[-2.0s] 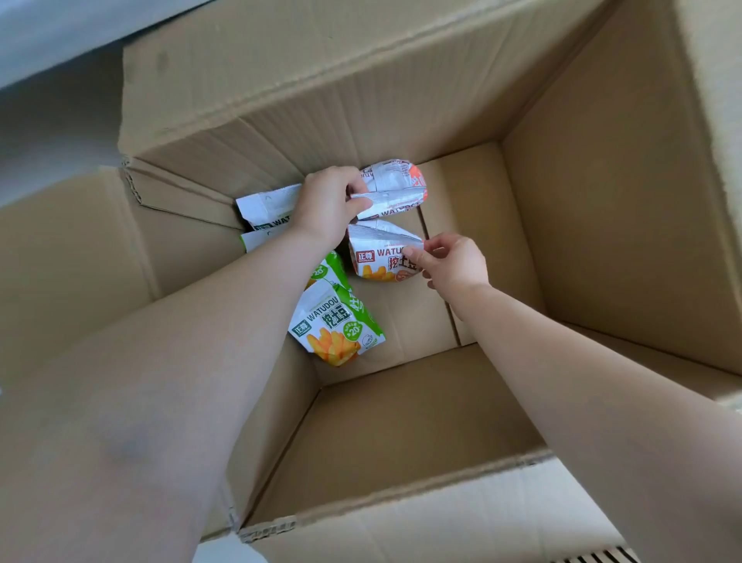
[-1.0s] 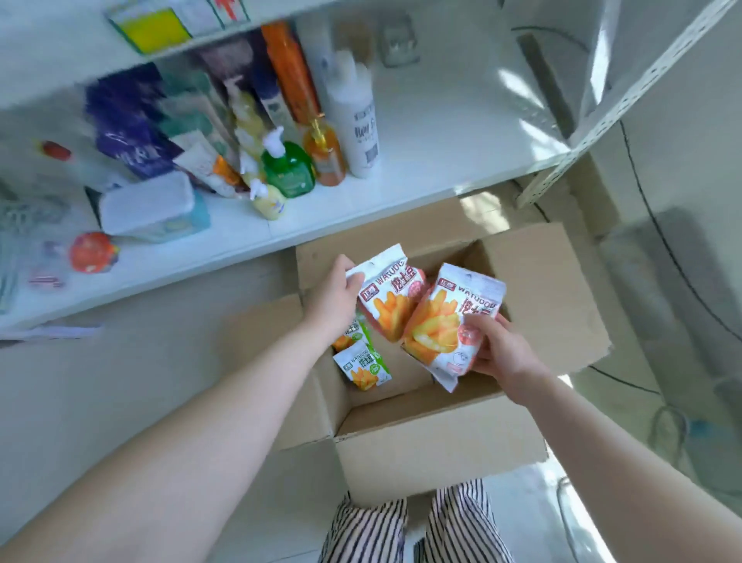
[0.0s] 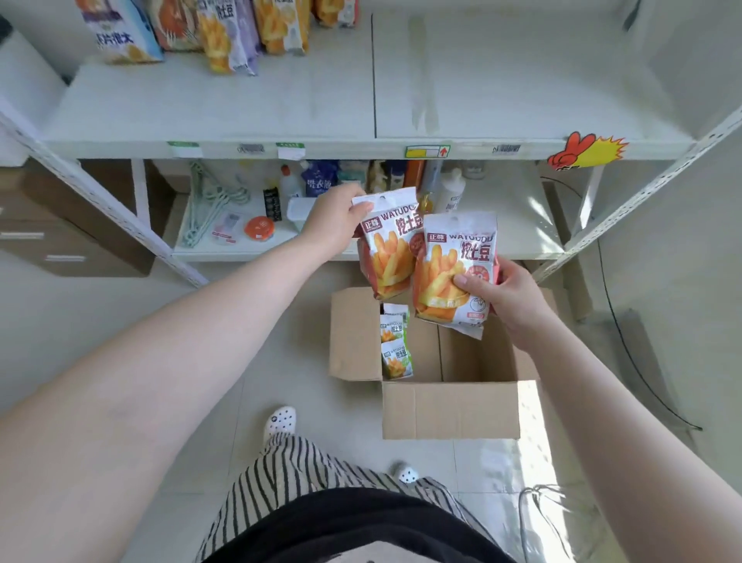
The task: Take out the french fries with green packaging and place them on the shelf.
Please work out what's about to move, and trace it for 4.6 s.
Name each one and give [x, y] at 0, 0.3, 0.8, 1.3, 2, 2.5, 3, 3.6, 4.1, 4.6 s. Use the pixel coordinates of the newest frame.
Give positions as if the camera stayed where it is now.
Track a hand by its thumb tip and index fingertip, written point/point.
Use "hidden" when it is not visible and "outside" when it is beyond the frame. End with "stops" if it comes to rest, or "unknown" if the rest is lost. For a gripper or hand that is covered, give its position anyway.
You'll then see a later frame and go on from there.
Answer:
red and white fries bag: [390, 243] [236, 189] [114, 87] [212, 10] outside outside outside outside outside outside
red and white fries bag: [454, 272] [328, 219] [224, 126] [290, 60] [311, 70] [296, 69] [291, 65] [290, 51] [325, 34] [329, 15]
left hand: [368, 200]/[365, 208] [251, 163]/[253, 169] [160, 77]/[166, 84] [239, 27]/[241, 30] [287, 18]/[284, 15] [275, 15]/[284, 7] [289, 39]/[285, 41] [295, 30]/[285, 22] [330, 10]/[326, 2] outside
right hand: [457, 281]/[460, 267] [332, 231]/[345, 218] [225, 138]/[255, 135] [292, 78]/[307, 71] [310, 90]/[323, 80] [298, 88]/[313, 59] [281, 86]/[322, 56] [284, 82]/[317, 54] [318, 67]/[345, 43] [319, 40]/[347, 15]

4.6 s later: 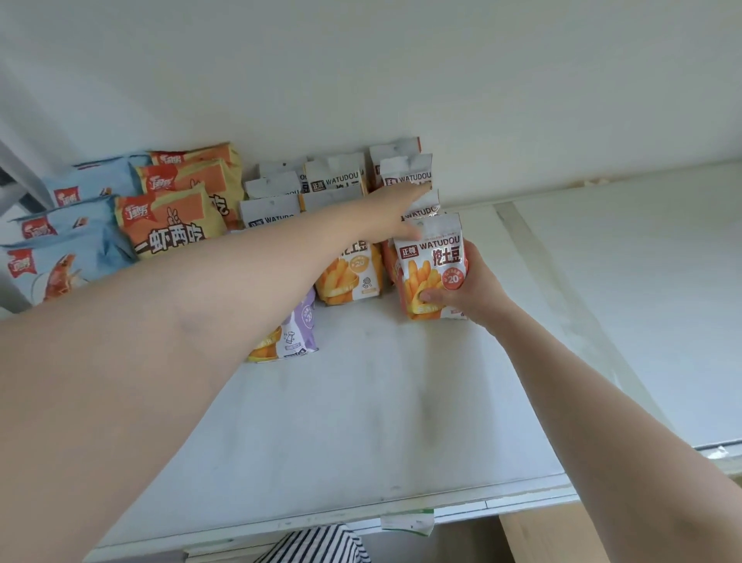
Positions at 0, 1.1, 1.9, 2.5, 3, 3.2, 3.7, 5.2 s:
red and white fries bag: [420, 211] [415, 199] [409, 198] [409, 198] [409, 198] [409, 198] [409, 198] hidden
red and white fries bag: [431, 267] [416, 254] [417, 250] [418, 252] [413, 260] stops
left hand: [419, 232]/[421, 179] [409, 254]/[414, 175] [403, 263]/[417, 174] [409, 259]/[420, 170] [412, 257]/[417, 169] [408, 255]/[410, 173] [385, 404]/[395, 335] unknown
right hand: [421, 303]/[443, 246] [394, 304]/[438, 236] [395, 299]/[444, 239] [405, 293]/[450, 240] [407, 294]/[455, 243] [415, 296]/[466, 245] [445, 410]/[466, 349] unknown

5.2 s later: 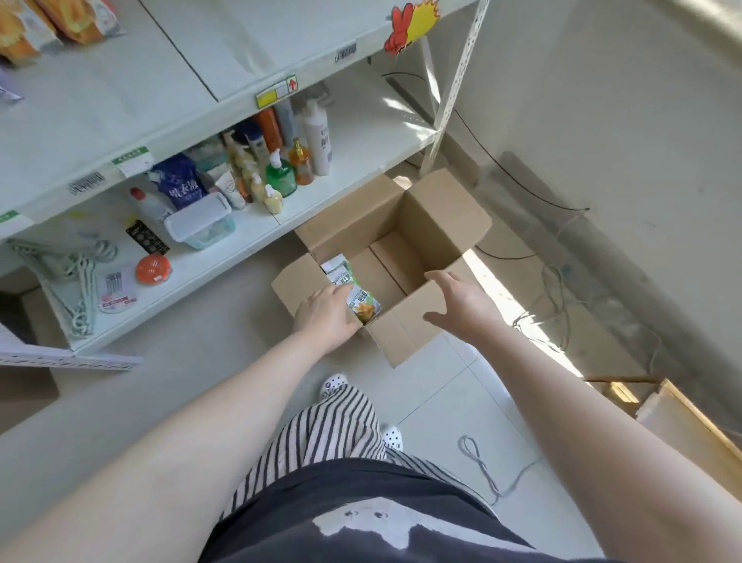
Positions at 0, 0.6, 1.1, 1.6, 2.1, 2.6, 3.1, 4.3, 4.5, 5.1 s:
green and white fries bag: [364, 304] [364, 304] [364, 304] [359, 300] [359, 305] [369, 286] [357, 210] [189, 184] [42, 201] outside
green and white fries bag: [342, 279] [342, 279] [342, 279] [342, 279] [339, 282] [369, 252] [397, 164] [247, 138] [74, 161] outside
left hand: [359, 315]/[351, 277] [366, 245]/[357, 222] [360, 260]/[348, 247] [370, 298]/[357, 310] [363, 300]/[357, 309] [372, 281]/[367, 284] [358, 199]/[351, 205] [200, 188]/[185, 165] [53, 207]/[31, 178] outside
right hand: [425, 314]/[430, 272] [429, 237]/[424, 218] [388, 258]/[385, 244] [361, 268]/[364, 259] [345, 281]/[347, 278] [376, 252]/[382, 250] [412, 156]/[404, 154] [253, 158]/[247, 130] [78, 175]/[96, 147] outside/[36, 84]

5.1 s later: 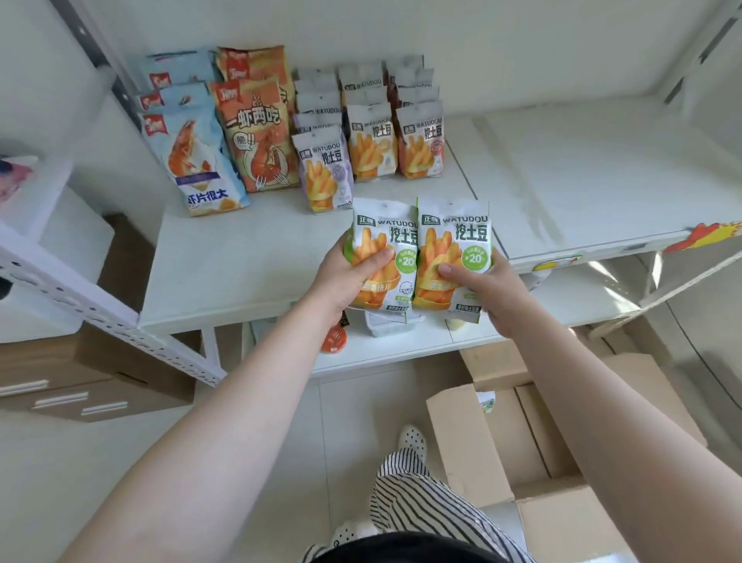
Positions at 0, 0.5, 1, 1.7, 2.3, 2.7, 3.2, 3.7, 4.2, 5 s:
green and white fries bag: [384, 257] [415, 192] [420, 181] [427, 170] [438, 162] [446, 154] [451, 153] [487, 154] [472, 143] [497, 109]
green and white fries bag: [452, 259] [483, 152] [480, 150] [467, 168] [458, 176] [469, 164] [468, 158] [522, 142] [520, 143] [514, 134]
left hand: [392, 253]/[383, 240] [419, 199]/[397, 177] [419, 170]/[409, 150] [419, 156]/[420, 155] [438, 182]/[432, 178] [448, 169]/[441, 164] [445, 179]/[437, 169] [502, 165]/[494, 156] [491, 138]/[491, 130] [500, 125]/[501, 93]
right hand: [435, 271]/[445, 250] [460, 211]/[471, 182] [460, 212]/[468, 186] [451, 228]/[460, 195] [435, 230]/[451, 201] [440, 237]/[458, 195] [441, 233]/[460, 193] [480, 213]/[502, 184] [478, 191]/[496, 158] [488, 172]/[505, 139]

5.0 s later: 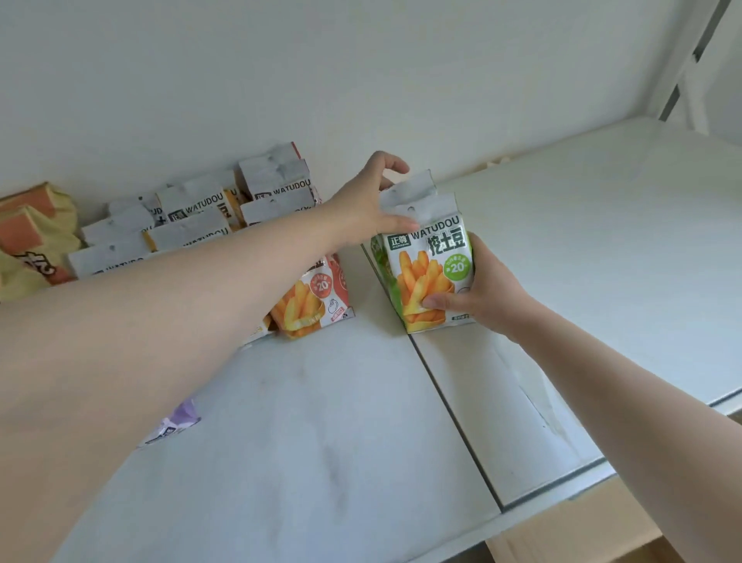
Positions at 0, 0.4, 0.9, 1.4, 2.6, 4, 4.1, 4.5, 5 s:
green and white fries bag: [400, 207] [389, 194] [344, 154] [341, 145] [340, 142] [331, 142] stops
green and white fries bag: [429, 265] [414, 245] [364, 203] [358, 196] [353, 193] [357, 199] stops
left hand: [418, 226]/[407, 174] [409, 216]/[402, 183] [358, 189]/[349, 144] [348, 187]/[343, 137] [342, 184]/[336, 125] [351, 227]/[354, 167] [333, 269]/[341, 202] outside unknown
right hand: [421, 307]/[441, 239] [407, 283]/[428, 232] [355, 232]/[371, 197] [356, 239]/[377, 180] [349, 233]/[373, 177] [382, 250]/[400, 188] [388, 295]/[404, 222] outside unknown

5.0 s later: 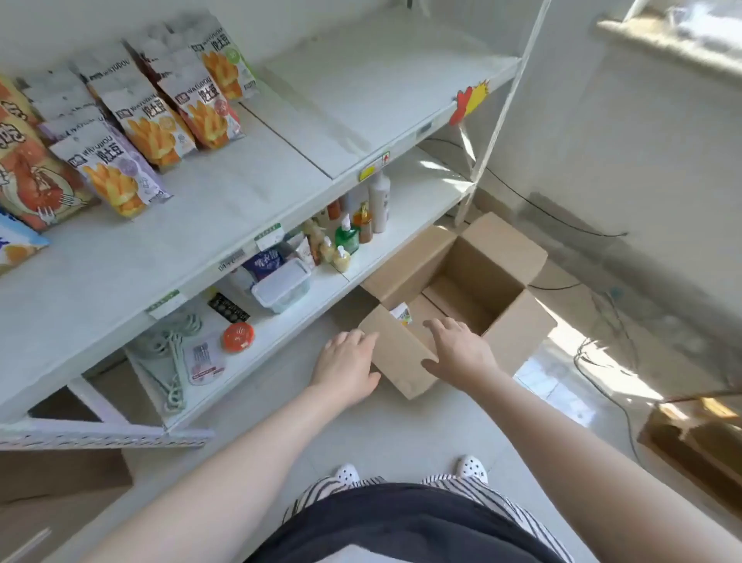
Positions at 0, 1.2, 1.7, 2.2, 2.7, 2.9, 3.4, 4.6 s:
green and white fries bag: [401, 315] [401, 315] [401, 315] [397, 317] [423, 297] [430, 278] [452, 219] [357, 198]
left hand: [381, 366]/[377, 324] [462, 284]/[443, 269] [434, 317]/[414, 320] [406, 323]/[389, 333] [426, 303]/[413, 309] [434, 279]/[415, 283] [454, 221]/[431, 223] [337, 177]/[318, 169]
right hand: [421, 357]/[426, 318] [524, 271]/[519, 257] [436, 287]/[433, 278] [402, 313]/[397, 307] [421, 291]/[421, 292] [427, 266]/[427, 272] [452, 202]/[447, 208] [383, 220]/[367, 205]

